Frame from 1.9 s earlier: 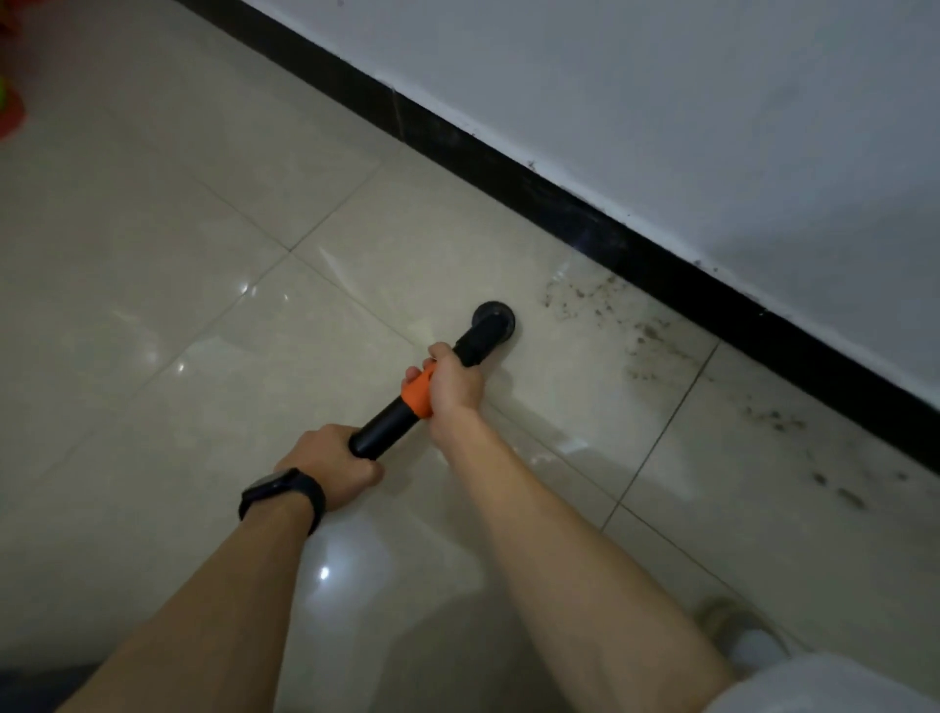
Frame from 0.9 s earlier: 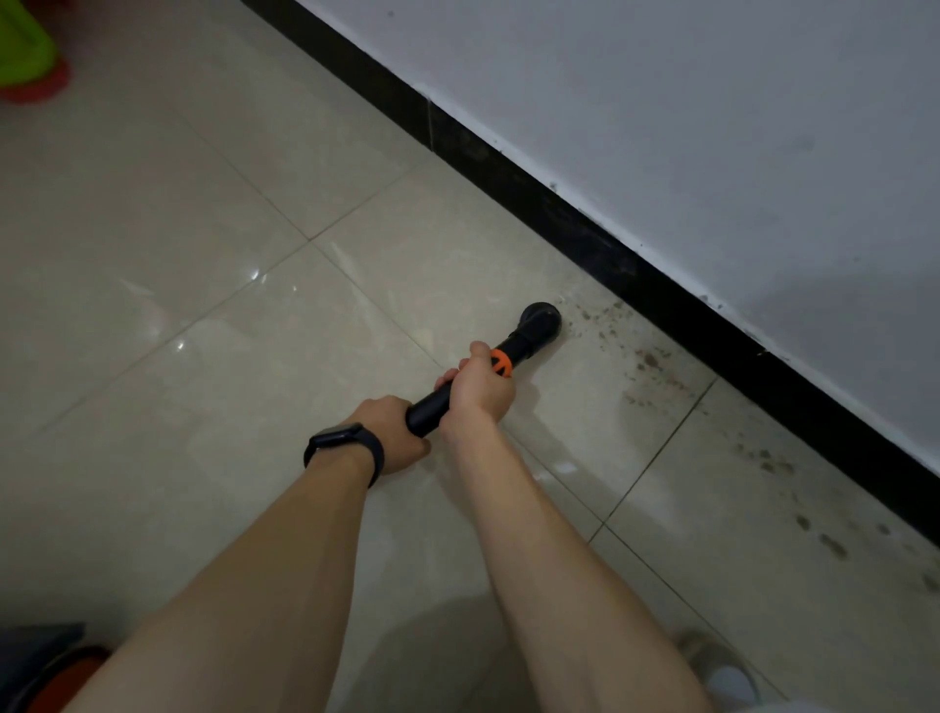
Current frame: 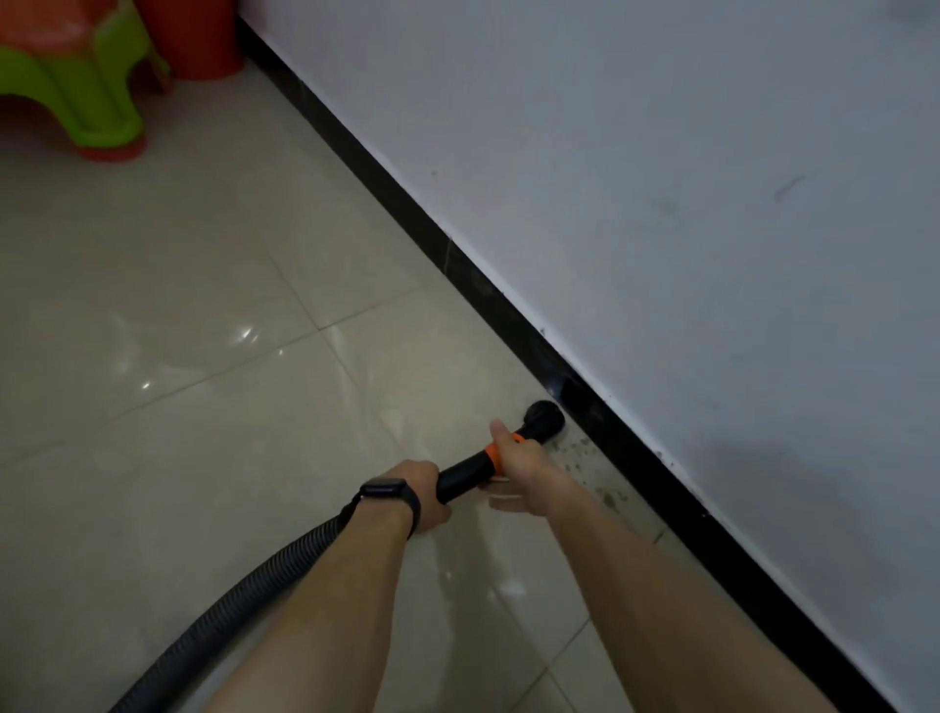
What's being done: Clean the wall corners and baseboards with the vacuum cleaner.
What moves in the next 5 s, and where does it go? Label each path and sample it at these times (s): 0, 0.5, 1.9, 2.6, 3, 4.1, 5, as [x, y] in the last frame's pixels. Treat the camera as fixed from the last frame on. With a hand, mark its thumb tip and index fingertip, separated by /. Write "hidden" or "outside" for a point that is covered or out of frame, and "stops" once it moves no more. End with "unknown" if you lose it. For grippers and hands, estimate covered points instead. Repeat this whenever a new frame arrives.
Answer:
black and orange vacuum hose with round brush nozzle: [492, 459] [502, 439] [477, 476] [526, 461] [503, 516] [550, 520] [491, 517]
left hand: [444, 505]/[433, 491] [468, 490]/[450, 472] [417, 533]/[404, 510] [481, 514]/[468, 485] [448, 574]/[440, 537] [502, 570]/[492, 538] [426, 570]/[428, 540]
right hand: [492, 425]/[494, 452] [497, 418]/[503, 431] [465, 453]/[467, 471] [519, 439]/[523, 454] [497, 488]/[507, 503] [541, 494]/[559, 508] [489, 490]/[496, 504]

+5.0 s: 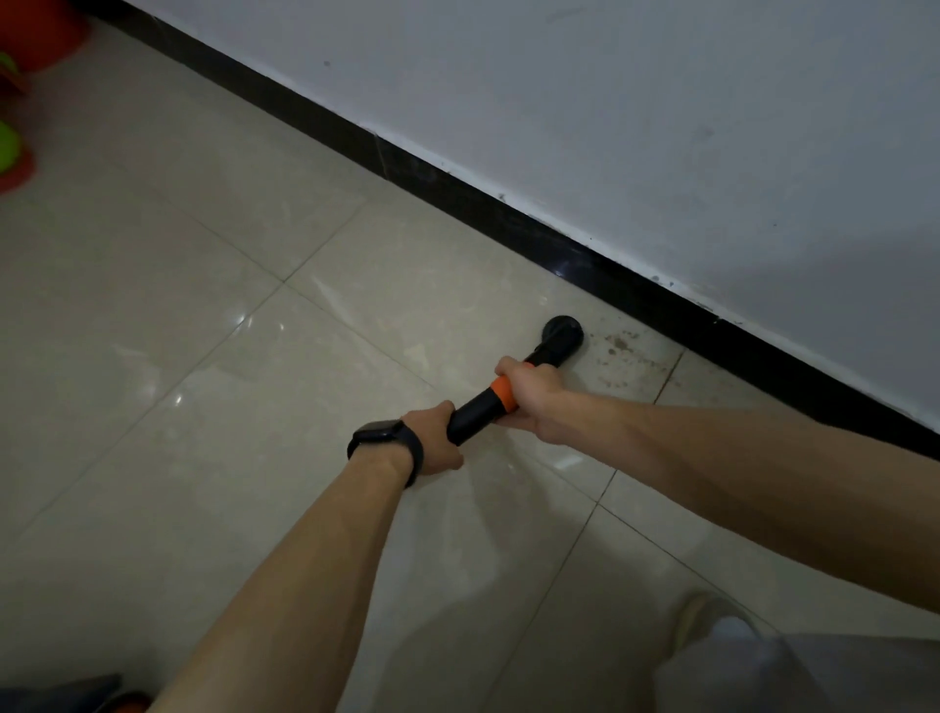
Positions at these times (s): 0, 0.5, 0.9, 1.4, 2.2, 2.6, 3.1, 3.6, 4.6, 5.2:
black and orange vacuum hose with round brush nozzle: [504, 393] [511, 446] [530, 415] [562, 386] [528, 361] [491, 431] [523, 444] [538, 420] [567, 379] [530, 403]
left hand: [457, 457]/[452, 432] [471, 502]/[454, 476] [491, 471]/[473, 442] [524, 433]/[505, 407] [489, 421]/[488, 408] [430, 474]/[430, 456] [464, 483]/[461, 460] [488, 462]/[478, 440] [523, 430]/[514, 411] [483, 463]/[477, 448]
right hand: [494, 369]/[505, 379] [504, 416]/[522, 427] [524, 394]/[540, 401] [555, 365]/[568, 375] [517, 335]/[540, 347] [491, 407]/[496, 423] [530, 415]/[534, 433] [543, 388]/[553, 406] [569, 350]/[582, 367] [528, 372]/[538, 387]

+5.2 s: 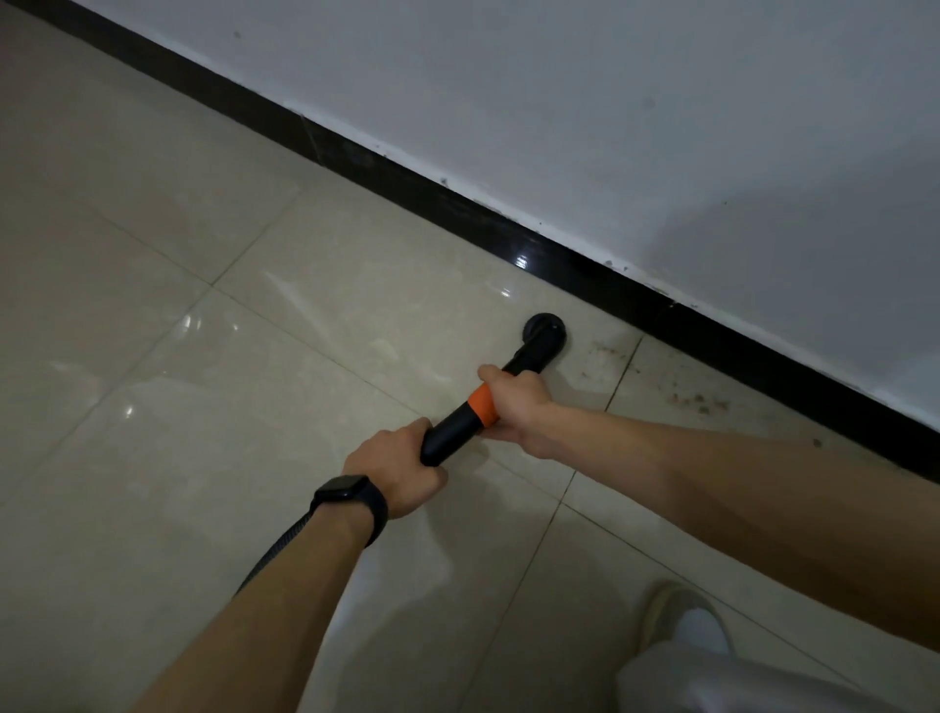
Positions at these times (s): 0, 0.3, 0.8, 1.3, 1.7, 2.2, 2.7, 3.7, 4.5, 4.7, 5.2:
black and orange vacuum hose with round brush nozzle: [483, 404] [505, 461] [506, 459] [532, 429] [552, 407] [523, 423] [529, 499] [561, 420] [537, 486] [564, 465] [597, 423]
left hand: [436, 473]/[428, 457] [454, 523]/[446, 503] [458, 521]/[450, 504] [491, 487]/[483, 472] [508, 462]/[504, 445] [478, 478]/[468, 458] [476, 543]/[470, 515] [542, 466]/[511, 446] [513, 532]/[488, 493] [539, 508]/[515, 479] [579, 463]/[551, 447]
right hand: [480, 370]/[493, 385] [508, 420]/[527, 435] [512, 420]/[533, 432] [536, 391]/[553, 399] [556, 371]/[569, 379] [532, 388]/[543, 396] [547, 457]/[558, 470] [561, 379]/[572, 390] [555, 441]/[556, 459] [577, 423]/[580, 438] [600, 385]/[602, 398]

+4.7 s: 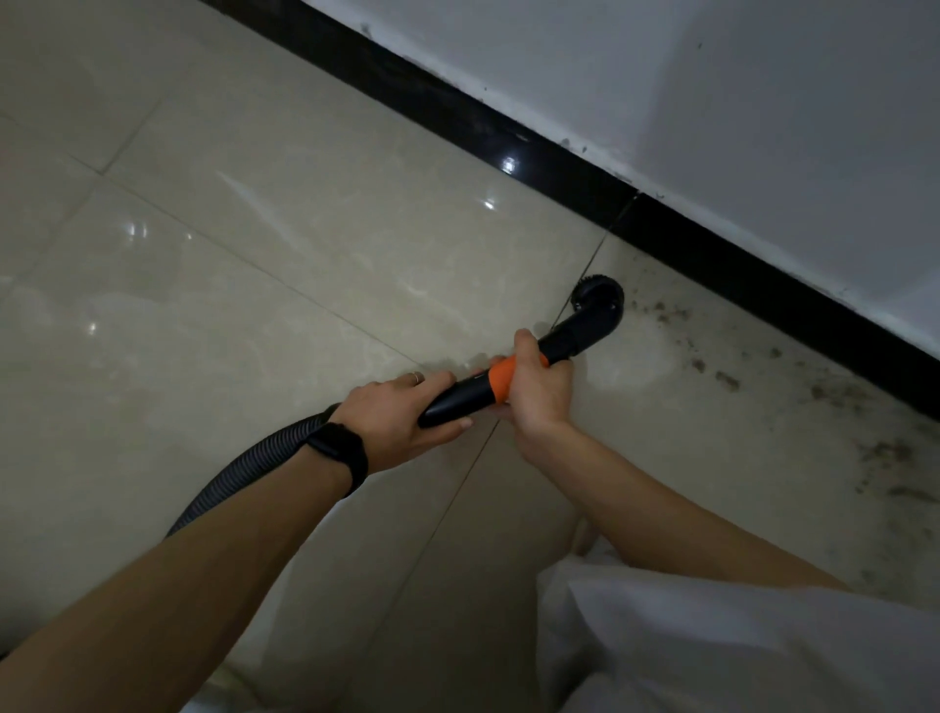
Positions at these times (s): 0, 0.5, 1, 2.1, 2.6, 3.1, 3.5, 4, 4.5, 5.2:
black and orange vacuum hose with round brush nozzle: [502, 379] [540, 335] [501, 309] [568, 445] [500, 391] [413, 489] [476, 492] [428, 451] [550, 410] [547, 366]
left hand: [467, 423]/[448, 394] [512, 377]/[486, 360] [471, 349]/[450, 332] [516, 476]/[508, 432] [446, 438]/[431, 405] [345, 545]/[343, 496] [412, 540]/[403, 495] [370, 510]/[361, 468] [494, 449]/[483, 413] [505, 406]/[483, 378]
right hand: [520, 334]/[526, 351] [548, 293]/[552, 308] [512, 267]/[524, 284] [582, 407]/[582, 424] [526, 346]/[521, 367] [438, 442]/[442, 463] [499, 449]/[493, 470] [453, 405]/[450, 427] [584, 371]/[567, 391] [577, 322]/[560, 343]

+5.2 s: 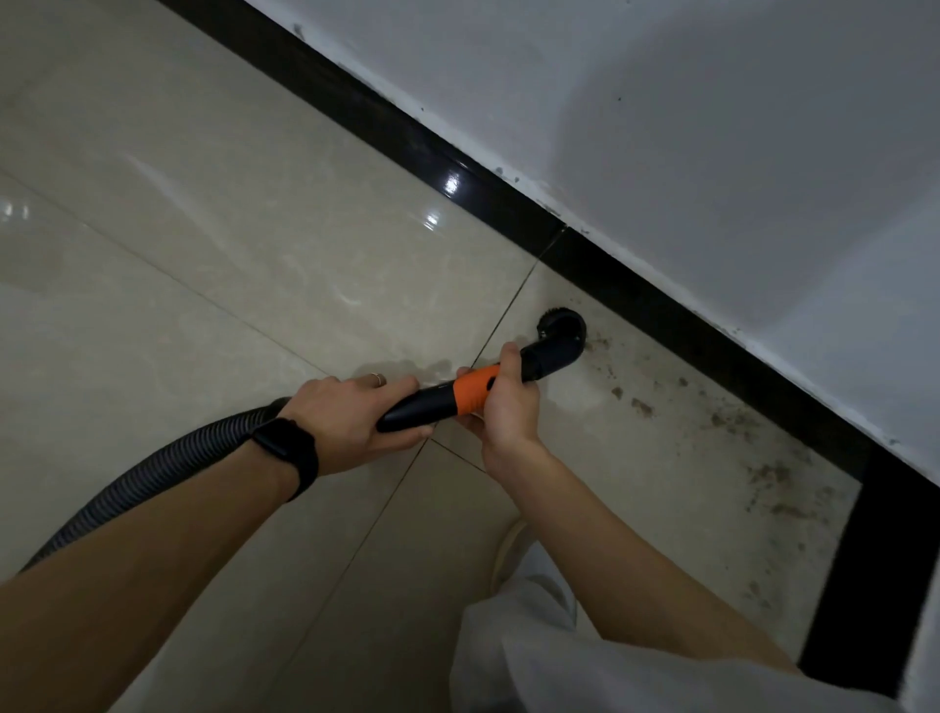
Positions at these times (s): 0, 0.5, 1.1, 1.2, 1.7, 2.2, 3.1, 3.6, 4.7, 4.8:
black and orange vacuum hose with round brush nozzle: [474, 390] [502, 369] [426, 332] [426, 360] [498, 467] [492, 427] [499, 396] [522, 366] [322, 512] [322, 492]
left hand: [429, 431]/[409, 401] [458, 406]/[437, 381] [381, 380]/[355, 362] [377, 405]/[353, 380] [437, 493]/[437, 448] [441, 460]/[428, 424] [454, 431]/[436, 400] [479, 405]/[456, 381] [231, 559]/[235, 510] [233, 547]/[239, 496]
right hand: [506, 346]/[489, 366] [528, 325]/[516, 343] [444, 288]/[443, 300] [449, 315]/[445, 329] [526, 430]/[513, 443] [522, 388]/[513, 399] [528, 355]/[521, 365] [544, 327]/[536, 337] [375, 461]/[378, 481] [371, 439]/[375, 460]

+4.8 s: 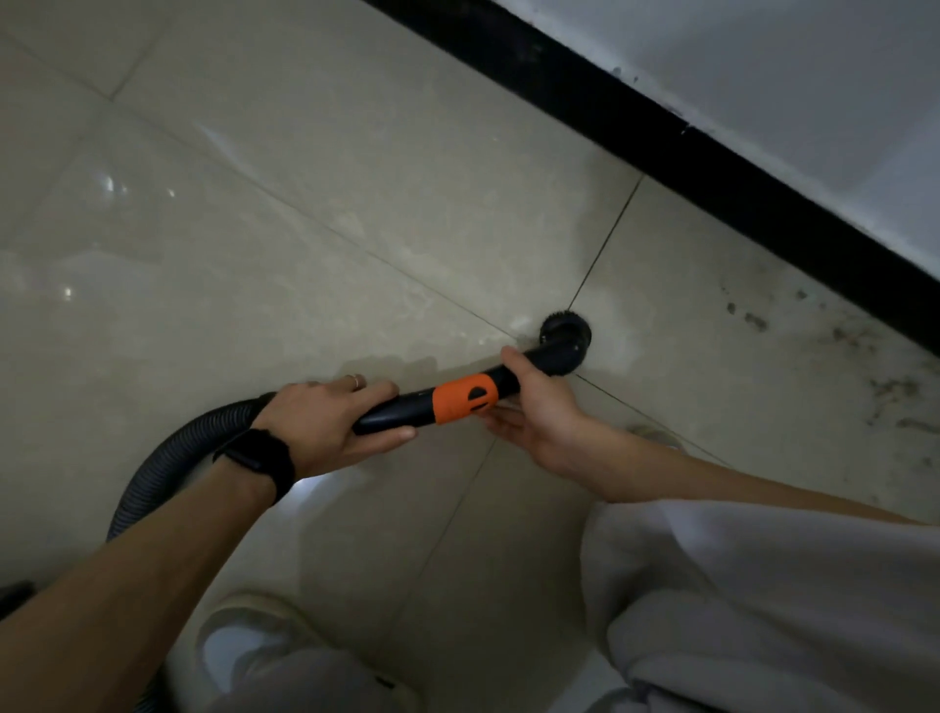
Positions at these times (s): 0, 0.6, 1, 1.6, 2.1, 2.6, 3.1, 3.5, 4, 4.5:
black and orange vacuum hose with round brush nozzle: [463, 397] [603, 362] [644, 350] [655, 325] [678, 307] [656, 275] [615, 307] [656, 361] [671, 347] [691, 322]
left hand: [407, 433]/[392, 400] [561, 389]/[530, 367] [606, 368]/[575, 341] [625, 344]/[586, 324] [645, 326]/[609, 311] [628, 296]/[590, 285] [576, 325]/[545, 306] [614, 373]/[593, 344] [634, 358]/[604, 331] [662, 333]/[623, 314]
right hand: [498, 351]/[499, 373] [636, 325]/[618, 346] [679, 317]/[660, 335] [689, 291]/[671, 310] [706, 272]/[690, 289] [684, 235]/[668, 252] [649, 270]/[641, 282] [693, 333]/[684, 342] [706, 317]/[697, 326] [725, 291]/[719, 297]

